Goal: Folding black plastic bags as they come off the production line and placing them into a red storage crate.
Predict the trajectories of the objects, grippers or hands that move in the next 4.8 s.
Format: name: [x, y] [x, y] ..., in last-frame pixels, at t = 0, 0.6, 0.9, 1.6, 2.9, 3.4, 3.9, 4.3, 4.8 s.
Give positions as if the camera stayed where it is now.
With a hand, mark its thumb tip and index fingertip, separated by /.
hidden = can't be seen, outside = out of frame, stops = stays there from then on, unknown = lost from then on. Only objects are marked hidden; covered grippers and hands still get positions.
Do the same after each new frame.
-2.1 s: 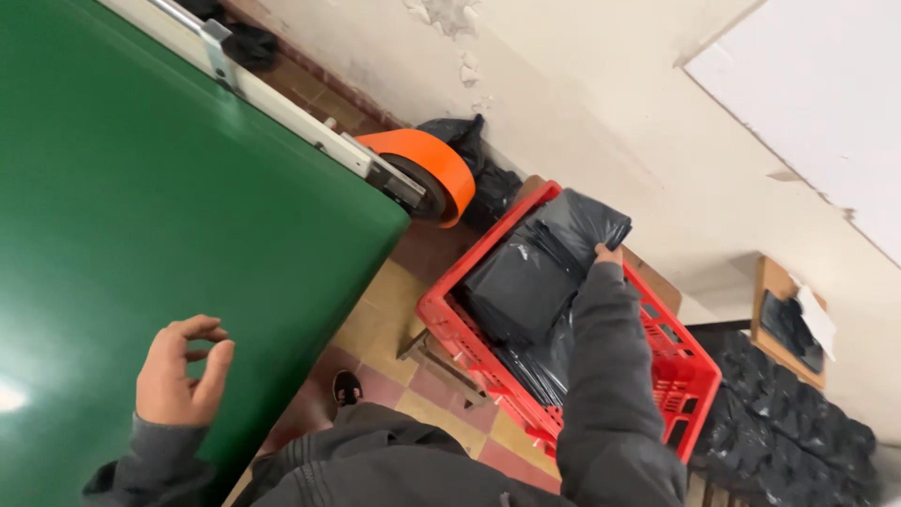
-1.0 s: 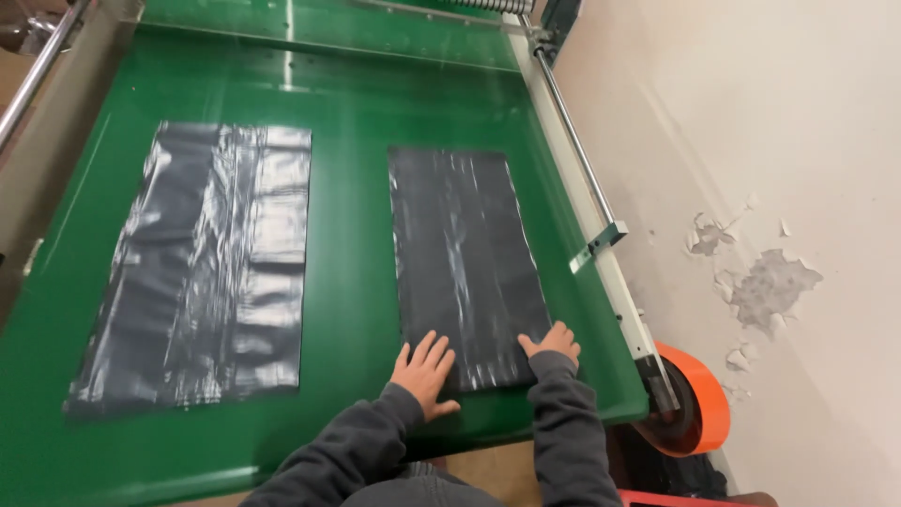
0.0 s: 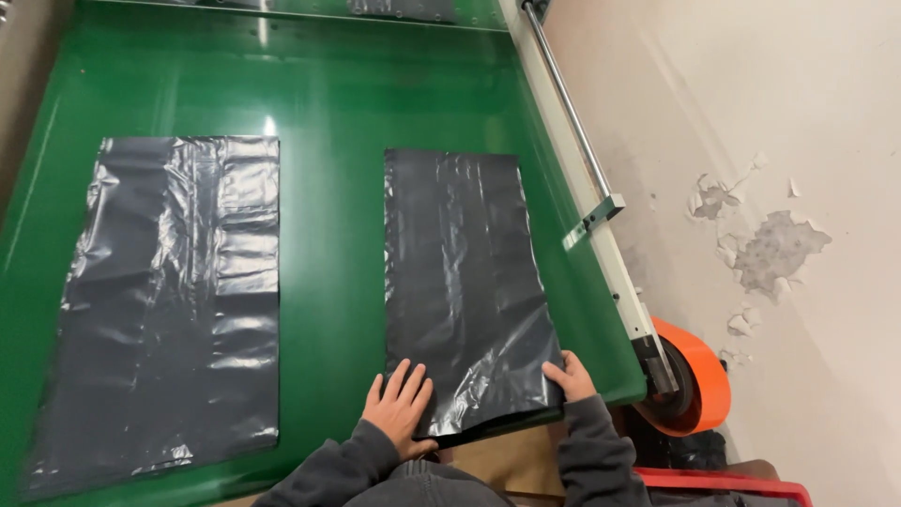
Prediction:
black plastic bag: [465, 289] [467, 297] [446, 291] [444, 267] [486, 324] [495, 311] [521, 308] stops
black plastic bag: [172, 299] [172, 299] [172, 299] [172, 299] [172, 299] [172, 299] [217, 293] [222, 299] [297, 318]
left hand: [432, 450]/[427, 379] [396, 415]/[398, 400] [372, 225]/[375, 226] [410, 253]/[427, 260] [455, 300]/[457, 299] [382, 320]/[361, 296] [311, 443]/[282, 395] [300, 419]/[290, 403] [201, 387]/[202, 377]
right hand: [546, 362]/[546, 352] [595, 401]/[582, 395] [563, 251]/[526, 260] [486, 229]/[489, 216] [503, 353]/[497, 343] [531, 338]/[537, 328] [326, 388]/[307, 361] [312, 410]/[285, 391] [413, 332]/[410, 318]

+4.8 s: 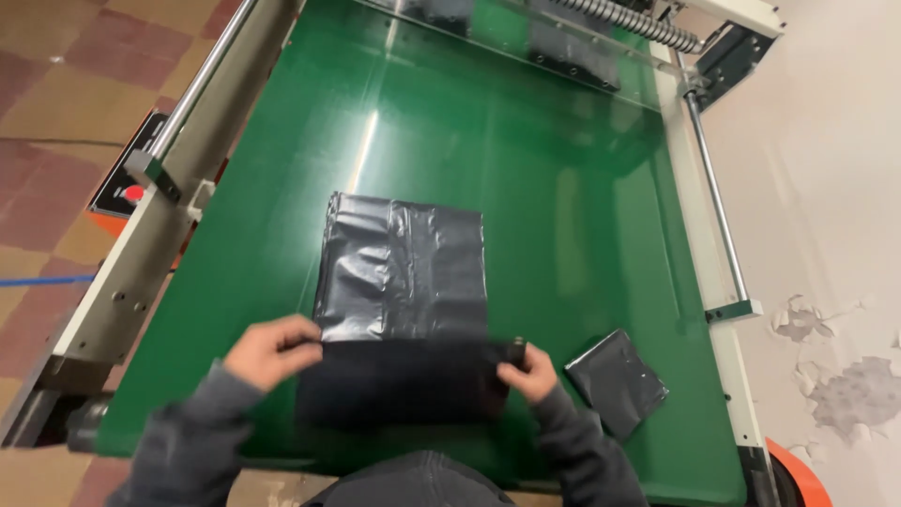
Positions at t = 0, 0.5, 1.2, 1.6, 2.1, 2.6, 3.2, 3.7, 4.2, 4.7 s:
black plastic bag: [618, 383] [618, 383] [618, 383] [618, 383] [618, 383] [618, 383] [582, 386] [628, 426] outside outside
black plastic bag: [404, 317] [411, 278] [399, 300] [399, 307] [417, 321] [409, 333] [593, 370] [621, 418] outside outside
left hand: [317, 354]/[317, 344] [353, 193]/[341, 190] [292, 258]/[334, 265] [338, 346]/[338, 326] [376, 293]/[385, 331] [386, 307]/[372, 298] [584, 345]/[562, 326] [600, 412]/[611, 393] outside [568, 436]/[565, 426]
right hand: [502, 368]/[500, 353] [470, 227]/[486, 203] [463, 328]/[456, 317] [405, 366]/[395, 326] [432, 368]/[425, 348] [422, 358]/[420, 346] [613, 372]/[641, 369] [642, 421]/[696, 386] outside outside

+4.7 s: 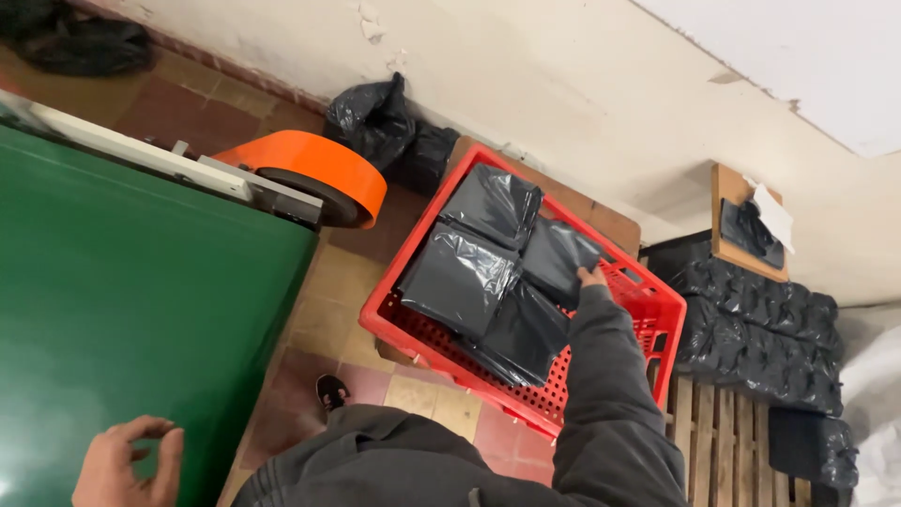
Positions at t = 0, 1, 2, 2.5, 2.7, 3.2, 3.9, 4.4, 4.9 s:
black plastic bag: hidden [49, 361] [30, 338] outside [63, 335] [38, 337] [36, 411] [161, 315] [127, 327]
left hand: [178, 428]/[162, 430] [238, 472]/[170, 435] [181, 485]/[143, 450] outside outside [4, 374]/outside [85, 501]/[13, 497] [100, 354]/[136, 354] [54, 481]/outside
right hand: [580, 263]/[586, 261] [245, 306]/[254, 250] [212, 250]/[203, 210] [149, 239]/[109, 226] [21, 219]/[23, 213] [12, 246]/outside [158, 351]/[105, 350] [226, 330]/[213, 328] [182, 320]/[163, 292]

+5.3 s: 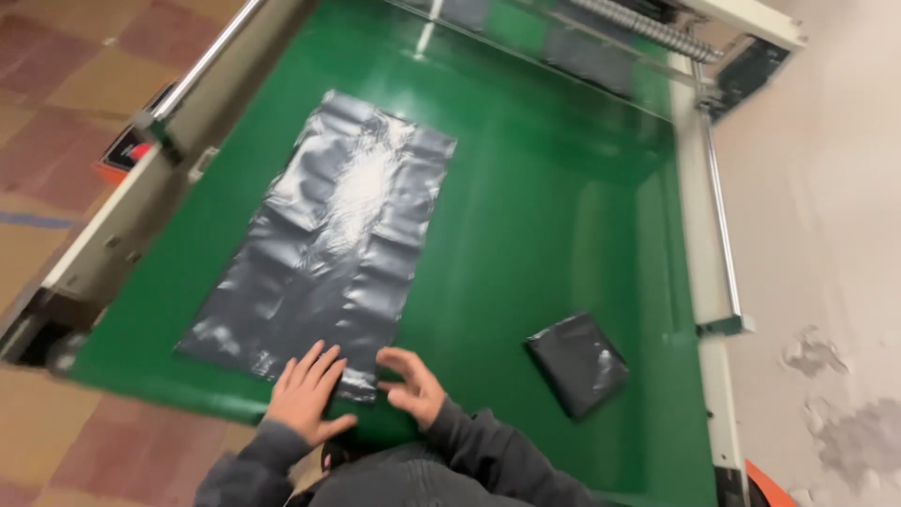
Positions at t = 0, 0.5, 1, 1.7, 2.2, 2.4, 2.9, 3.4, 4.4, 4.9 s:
black plastic bag: [577, 363] [577, 363] [577, 363] [577, 363] [577, 363] [577, 363] [577, 363] [577, 363] [569, 394] outside
black plastic bag: [335, 246] [341, 285] [389, 284] [393, 277] [378, 295] [374, 304] [404, 332] [402, 326] [549, 389] outside
left hand: [352, 421]/[343, 357] [330, 419]/[333, 386] [328, 230]/[326, 220] [330, 218]/[366, 236] [316, 297]/[292, 255] [305, 338]/[314, 313] [364, 286]/[372, 330] [391, 295]/[373, 282] [577, 369]/[573, 353] unknown
right hand: [391, 395]/[387, 351] [383, 402]/[377, 386] [468, 276]/[480, 252] [441, 221]/[443, 211] [450, 320]/[441, 307] [409, 341]/[397, 307] [402, 377]/[397, 379] [419, 345]/[415, 337] [584, 378]/[613, 342] outside

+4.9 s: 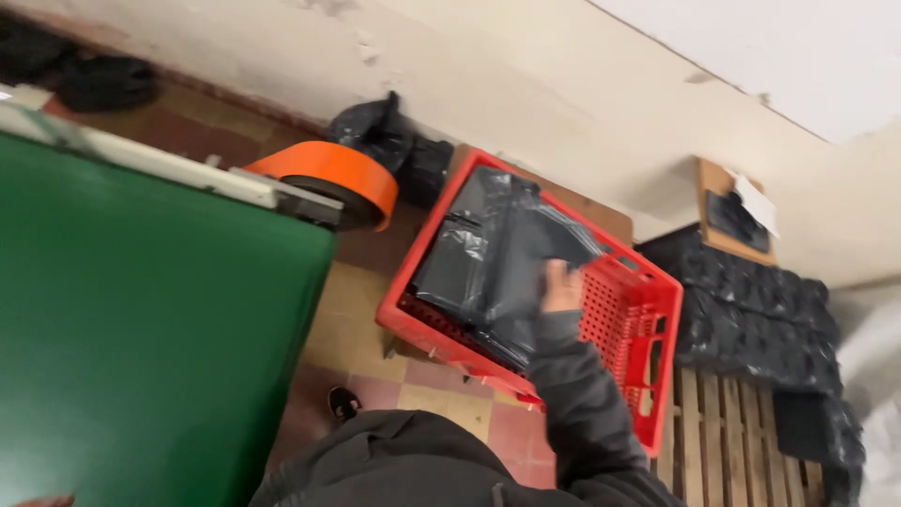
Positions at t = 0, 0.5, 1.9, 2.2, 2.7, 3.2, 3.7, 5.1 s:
black plastic bag: [532, 275] [554, 330] hidden hidden hidden hidden hidden hidden
black plastic bag: [532, 275] [554, 331] hidden hidden hidden hidden hidden hidden
black plastic bag: hidden hidden [173, 311] [153, 313] [195, 377] [196, 364] [196, 386] [226, 351]
right hand: [555, 267]/[548, 273] [570, 329]/[581, 316] [302, 292]/[317, 266] [281, 272]/[275, 235] [267, 259]/[254, 270] [126, 282]/[94, 235] [136, 331]/[116, 337] [224, 377]/[200, 344]

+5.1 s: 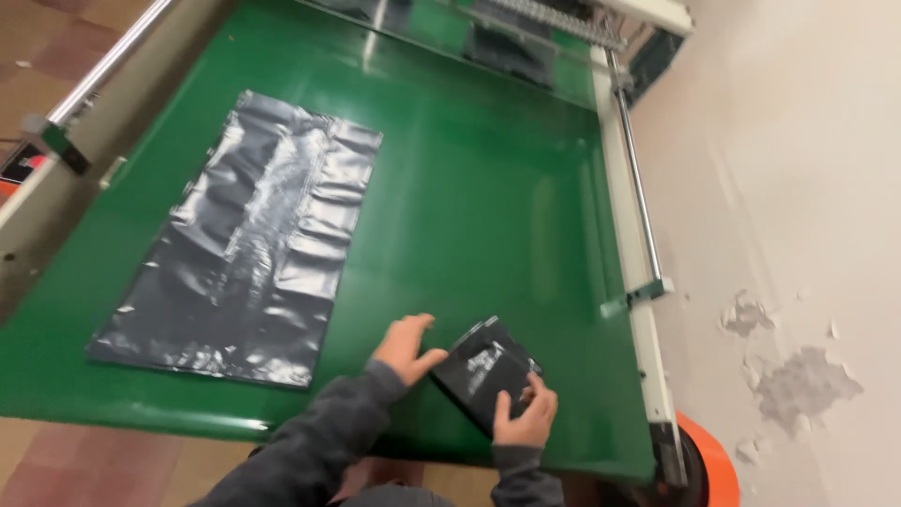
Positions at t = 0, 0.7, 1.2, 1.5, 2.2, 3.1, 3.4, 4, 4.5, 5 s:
black plastic bag: [489, 373] [512, 362] stops
black plastic bag: [256, 242] [256, 242] [282, 230] [263, 212] [257, 246] [340, 204] [322, 208] [308, 224] [343, 268] [374, 292]
left hand: [441, 354]/[429, 318] [154, 196]/[119, 160] [169, 201]/[137, 195] [257, 382]/[274, 323] [175, 375]/[191, 356] [333, 193]/[327, 174] [281, 193]/[322, 213] [262, 283]/[261, 274] [332, 254]/[328, 259] [356, 282]/[353, 269]
right hand: [505, 394]/[536, 375] [355, 370]/[401, 334] [360, 369]/[387, 345] [346, 354]/[393, 323] [394, 388]/[398, 372] [407, 199]/[423, 181] [397, 208]/[399, 198] [318, 291]/[315, 251] [372, 304]/[368, 300] [409, 325]/[433, 323]

